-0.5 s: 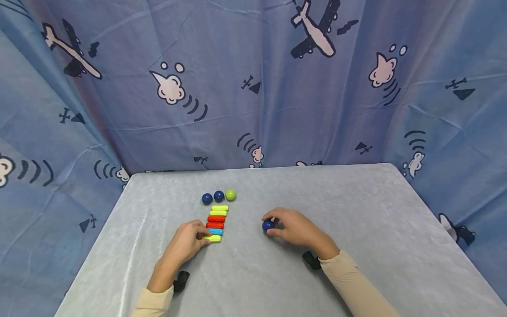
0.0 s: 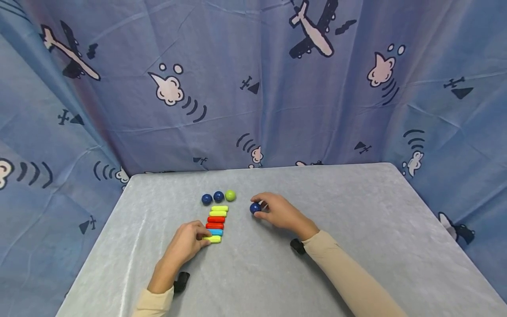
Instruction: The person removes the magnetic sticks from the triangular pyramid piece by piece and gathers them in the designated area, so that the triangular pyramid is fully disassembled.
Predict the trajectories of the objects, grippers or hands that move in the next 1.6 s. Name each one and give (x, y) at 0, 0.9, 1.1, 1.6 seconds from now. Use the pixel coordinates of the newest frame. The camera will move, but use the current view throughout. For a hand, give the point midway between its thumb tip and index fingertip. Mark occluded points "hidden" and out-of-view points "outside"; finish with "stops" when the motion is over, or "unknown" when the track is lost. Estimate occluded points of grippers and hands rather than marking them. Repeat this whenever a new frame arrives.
dark blue magnetic ball: (256, 209) (242, 199) stops
right hand: (261, 208) (249, 199) stops

